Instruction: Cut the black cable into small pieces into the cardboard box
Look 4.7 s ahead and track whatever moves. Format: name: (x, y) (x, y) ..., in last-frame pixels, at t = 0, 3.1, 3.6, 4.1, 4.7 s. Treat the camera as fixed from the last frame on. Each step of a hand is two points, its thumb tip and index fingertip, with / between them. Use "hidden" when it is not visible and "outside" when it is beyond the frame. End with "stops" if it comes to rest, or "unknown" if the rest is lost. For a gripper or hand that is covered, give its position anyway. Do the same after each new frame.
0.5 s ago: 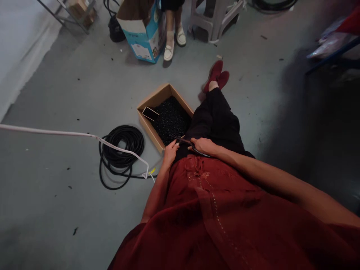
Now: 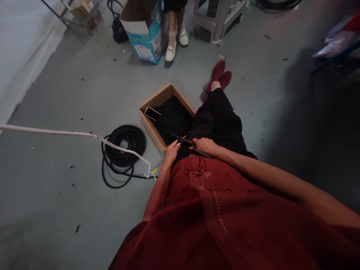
large black-handled scissors: (191, 143) (221, 128) (204, 132) (201, 135) (197, 139)
left hand: (179, 144)/(179, 139) (197, 146)/(195, 137) (188, 128)/(186, 122) (177, 131)/(177, 126) (180, 134)/(180, 129)
right hand: (190, 148)/(195, 144) (216, 131)/(218, 130) (199, 137)/(202, 133) (199, 145)/(200, 137) (194, 148)/(195, 141)

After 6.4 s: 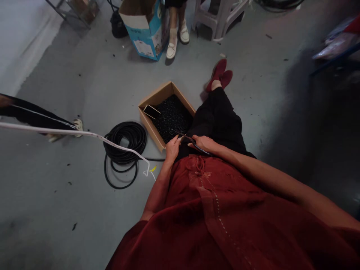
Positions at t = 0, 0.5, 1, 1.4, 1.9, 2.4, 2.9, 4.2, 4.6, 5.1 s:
left hand: (180, 139)/(181, 135) (179, 139)/(180, 136) (179, 140)/(180, 137) (177, 139)/(178, 135) (173, 132)/(172, 128) (176, 133)/(176, 128) (179, 135)/(178, 130) (178, 137)/(179, 131) stops

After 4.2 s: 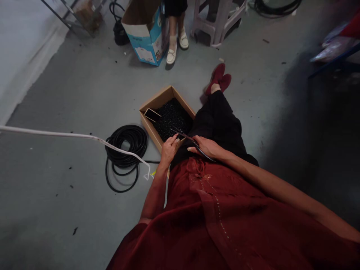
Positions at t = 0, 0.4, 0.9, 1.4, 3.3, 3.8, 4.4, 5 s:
left hand: (179, 140)/(179, 134) (179, 141)/(180, 135) (179, 140)/(179, 136) (178, 142)/(179, 139) (178, 139)/(177, 135) (179, 141)/(179, 136) (180, 142)/(183, 140) (180, 142)/(183, 142)

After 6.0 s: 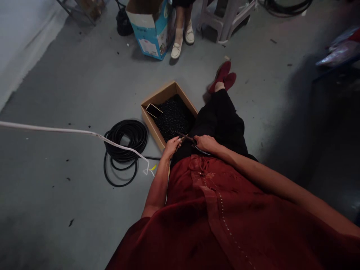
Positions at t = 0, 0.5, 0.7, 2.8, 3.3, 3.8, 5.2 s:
large black-handled scissors: (192, 140) (195, 136) (192, 127) (176, 133) (204, 115) (199, 122) (208, 118)
long coiled black cable: (127, 146) (126, 147) (123, 147) (110, 158) (118, 152) (117, 153) (125, 147)
left hand: (181, 140)/(183, 138) (176, 133)/(174, 126) (177, 121)/(173, 112) unknown
right hand: (193, 145)/(196, 142) (193, 142)/(194, 139) (187, 138)/(188, 130) (164, 142)/(168, 135) (191, 125)/(196, 120) (187, 130)/(192, 125) (196, 124)/(200, 120)

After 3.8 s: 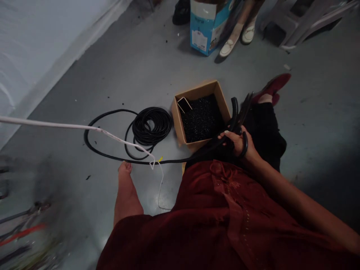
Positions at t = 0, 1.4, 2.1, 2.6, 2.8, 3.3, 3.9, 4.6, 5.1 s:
large black-handled scissors: (242, 126) (253, 124) (246, 127) (243, 127) (236, 129) (233, 141) (228, 144) (226, 143) (225, 143)
long coiled black cable: (150, 132) (158, 128) stops
right hand: (225, 131)/(231, 128) (237, 127)/(242, 125) (231, 132)/(235, 127) (231, 136)/(234, 128) (227, 137)/(229, 129) (229, 149)/(230, 140) (224, 153)/(227, 143) (220, 153)/(223, 144) (217, 153)/(222, 143)

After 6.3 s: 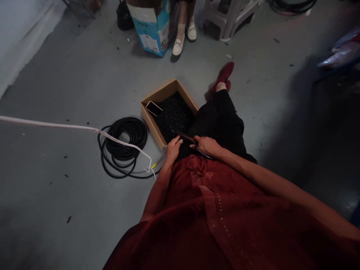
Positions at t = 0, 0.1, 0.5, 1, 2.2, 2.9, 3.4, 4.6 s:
large black-handled scissors: (191, 140) (191, 140) (192, 141) (198, 138) (196, 141) (194, 140) (193, 141) (199, 133)
right hand: (190, 146)/(195, 143) (190, 146)/(196, 143) (191, 146)/(196, 143) (194, 142)/(200, 141) (194, 151)/(196, 143) (191, 153)/(194, 141) (190, 148)/(195, 143) (194, 140)/(197, 137)

